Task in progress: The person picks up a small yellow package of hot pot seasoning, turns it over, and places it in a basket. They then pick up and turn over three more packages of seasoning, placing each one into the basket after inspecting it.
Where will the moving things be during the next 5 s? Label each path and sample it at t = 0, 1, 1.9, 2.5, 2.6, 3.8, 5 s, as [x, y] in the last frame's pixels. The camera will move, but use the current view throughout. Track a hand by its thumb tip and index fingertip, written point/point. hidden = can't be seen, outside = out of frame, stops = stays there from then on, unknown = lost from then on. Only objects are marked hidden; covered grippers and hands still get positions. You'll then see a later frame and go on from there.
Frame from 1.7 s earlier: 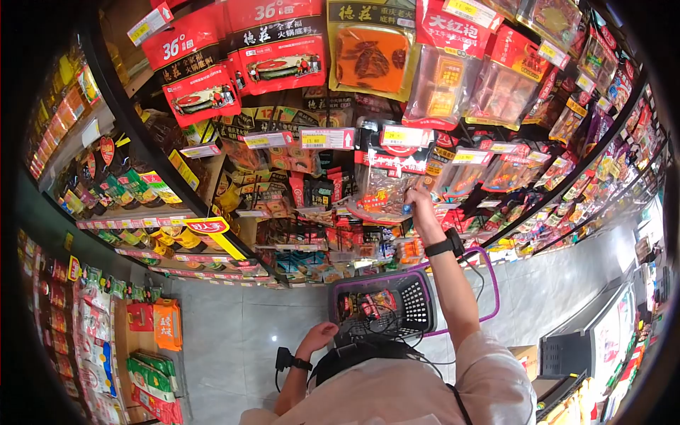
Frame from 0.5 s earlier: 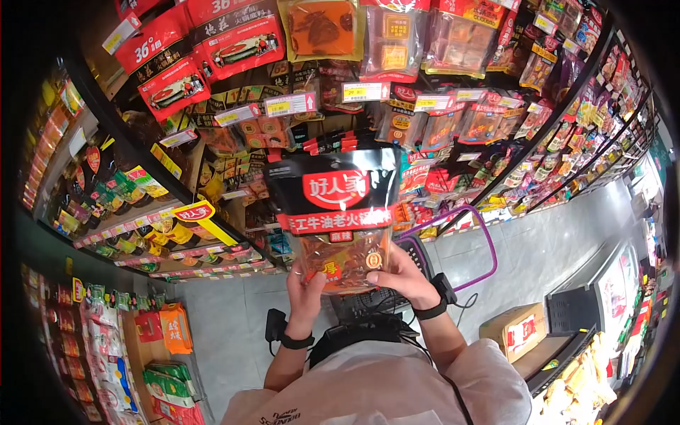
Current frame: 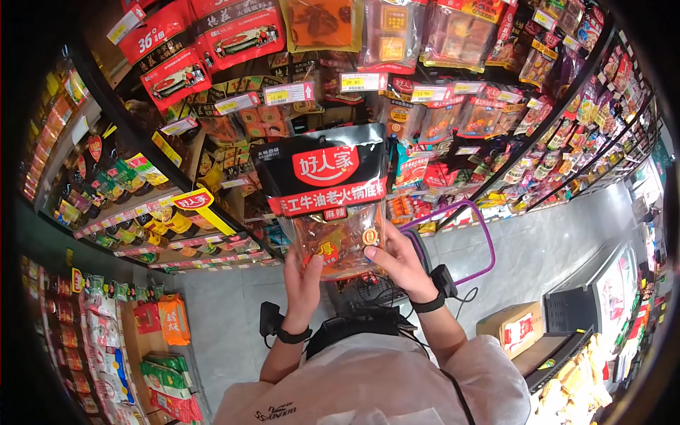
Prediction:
black and red hot pot seasoning pouch: [330, 206] [348, 202] [359, 205] [379, 195] [398, 192] [357, 212] [371, 202]
left hand: [316, 256]/[309, 231] [332, 253]/[325, 231] [334, 270]/[324, 232] [352, 264]/[340, 226] [356, 258]/[333, 219] [325, 273]/[316, 219] [336, 287]/[306, 228]
right hand: [367, 252]/[364, 215] [388, 250]/[401, 212] [400, 267]/[419, 208] [374, 278]/[378, 240] [369, 273]/[384, 231] [389, 274]/[392, 232] [398, 273]/[411, 230]

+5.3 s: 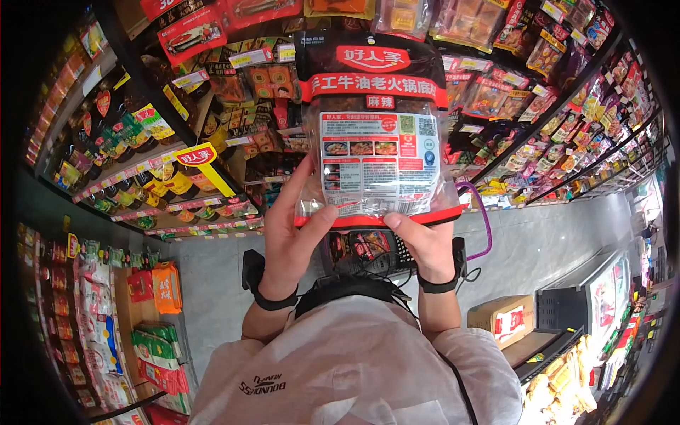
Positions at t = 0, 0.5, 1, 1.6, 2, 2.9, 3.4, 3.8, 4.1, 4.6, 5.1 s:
left hand: [329, 209]/[307, 156] [326, 211]/[306, 160] [324, 210]/[305, 159] [301, 194]/[309, 165] [307, 188]/[319, 171] [296, 192]/[305, 189] [297, 192]/[306, 190] [316, 198]/[312, 183] [333, 211]/[317, 177] [327, 213]/[314, 176] [326, 210]/[313, 176]
right hand: [388, 217]/[407, 170] [402, 213]/[411, 171] [404, 207]/[409, 167] [401, 208]/[409, 163] [396, 212]/[409, 166] [392, 211]/[397, 172] [394, 202]/[397, 177] [397, 197]/[402, 172] stops

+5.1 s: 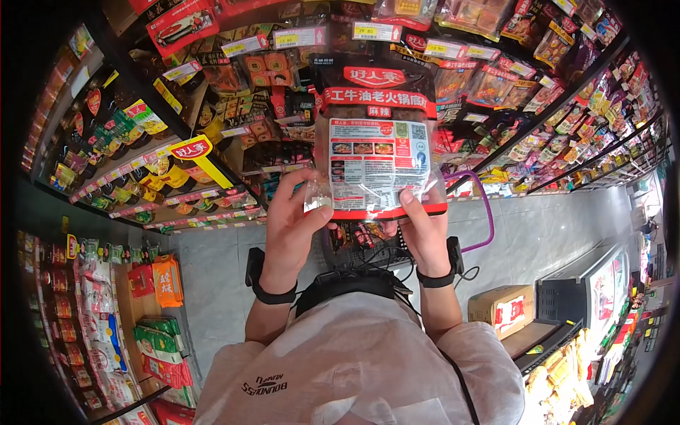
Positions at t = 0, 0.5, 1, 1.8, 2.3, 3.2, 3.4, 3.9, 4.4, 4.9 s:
black and red hot pot seasoning pouch: [378, 136] [378, 138] [378, 140] [374, 143] [373, 144] [349, 164] [350, 164] [353, 168] [357, 171] [356, 174]
left hand: [328, 210]/[314, 172] [323, 210]/[315, 173] [325, 215]/[315, 176] [326, 214]/[317, 177] [324, 213]/[314, 177] [319, 220]/[317, 185] [319, 222]/[317, 188] [321, 230]/[318, 190] [331, 236]/[327, 199] [329, 240]/[327, 204]
right hand: [405, 193]/[407, 169] [405, 195]/[405, 171] [408, 193]/[406, 172] [404, 196]/[406, 168] [401, 195]/[402, 167] [387, 233]/[382, 189] [387, 239]/[380, 191] [384, 239]/[379, 192] [384, 240]/[379, 198] [385, 246]/[379, 202]

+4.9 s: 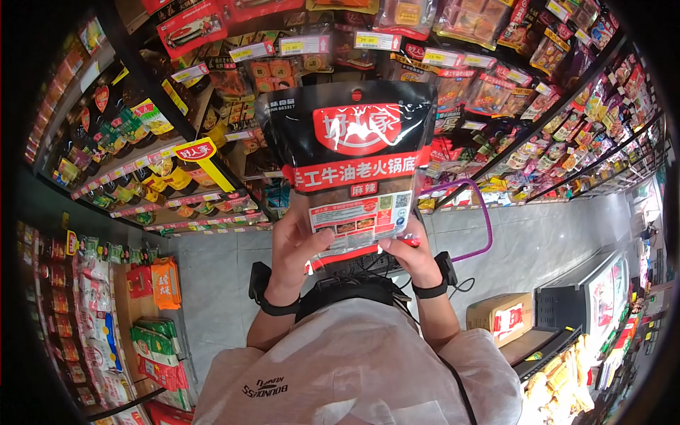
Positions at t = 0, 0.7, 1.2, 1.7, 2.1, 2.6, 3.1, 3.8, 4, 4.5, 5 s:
black and red hot pot seasoning pouch: [356, 178] [333, 185] [353, 258] [345, 266] [366, 256] [369, 238] stops
black and yellow hot pot seasoning pouch: [410, 67] [410, 67] [410, 67] [410, 67] [410, 67] [410, 67] [410, 67] [410, 67] [470, 60] [470, 67] [518, 76]
left hand: [329, 234]/[328, 201] [310, 227]/[312, 200] [330, 252]/[330, 235] [328, 246]/[328, 229] [325, 276]/[323, 274] [324, 275]/[322, 276] [349, 227]/[353, 229] [402, 100]/[397, 91] [414, 87]/[382, 71] [416, 87]/[401, 80] [437, 98]/[427, 91]
right hand: [383, 243]/[378, 202] [390, 246]/[378, 206] [376, 242]/[368, 229] [366, 237]/[362, 233] [377, 236]/[379, 238] [358, 211]/[354, 209] [500, 160]/[497, 136] [614, 184]/[620, 185] [620, 175]/[625, 178] [507, 104]/[496, 100] [475, 123]/[468, 123]

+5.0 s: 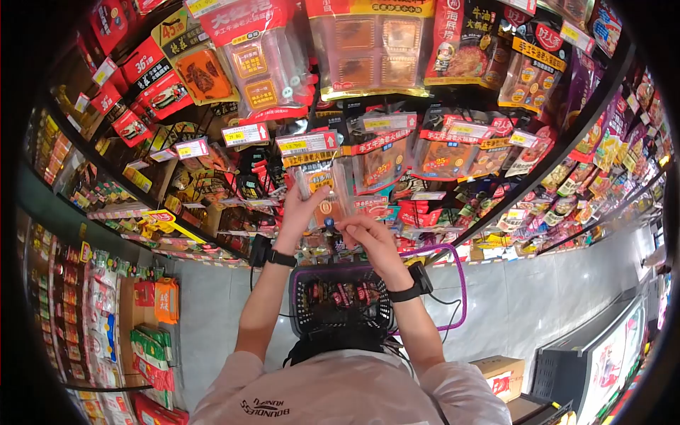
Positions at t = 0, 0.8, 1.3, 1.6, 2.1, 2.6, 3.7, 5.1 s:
black and yellow hot pot seasoning pouch: [322, 187] [330, 263] [328, 267] [343, 248] [298, 254] [268, 257] [257, 272] [235, 230]
left hand: [325, 188]/[321, 176] [306, 242]/[333, 259] [320, 277]/[339, 279] [305, 271]/[323, 268] [283, 290]/[284, 273] [249, 299]/[250, 284] [242, 318]/[241, 290] [223, 315]/[208, 263]
right hand: [351, 228]/[341, 228] [362, 275]/[356, 270] [342, 305]/[334, 295] [345, 291]/[344, 278] [304, 301]/[304, 286] [273, 308]/[276, 290] [264, 325]/[266, 306] [267, 326]/[278, 275]

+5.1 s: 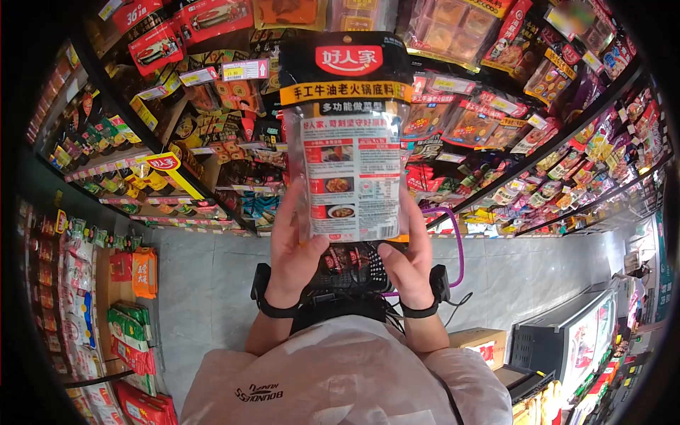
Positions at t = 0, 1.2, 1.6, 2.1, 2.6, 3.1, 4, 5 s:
black and yellow hot pot seasoning pouch: [348, 140] [321, 175] [312, 174] [308, 174] [314, 176] [320, 179] [327, 164] [337, 168]
left hand: [325, 241]/[300, 180] [314, 223]/[338, 201] [288, 213]/[328, 196] [273, 216]/[297, 189] [279, 221]/[304, 193] [282, 218]/[309, 192] [312, 219]/[318, 197] [332, 240]/[330, 207]
right hand: [380, 249]/[399, 189] [343, 267]/[328, 252] [337, 272]/[318, 259] [374, 252]/[398, 217] [364, 258]/[359, 237] [366, 268]/[356, 243] [380, 233]/[360, 232] [357, 246]/[359, 222]

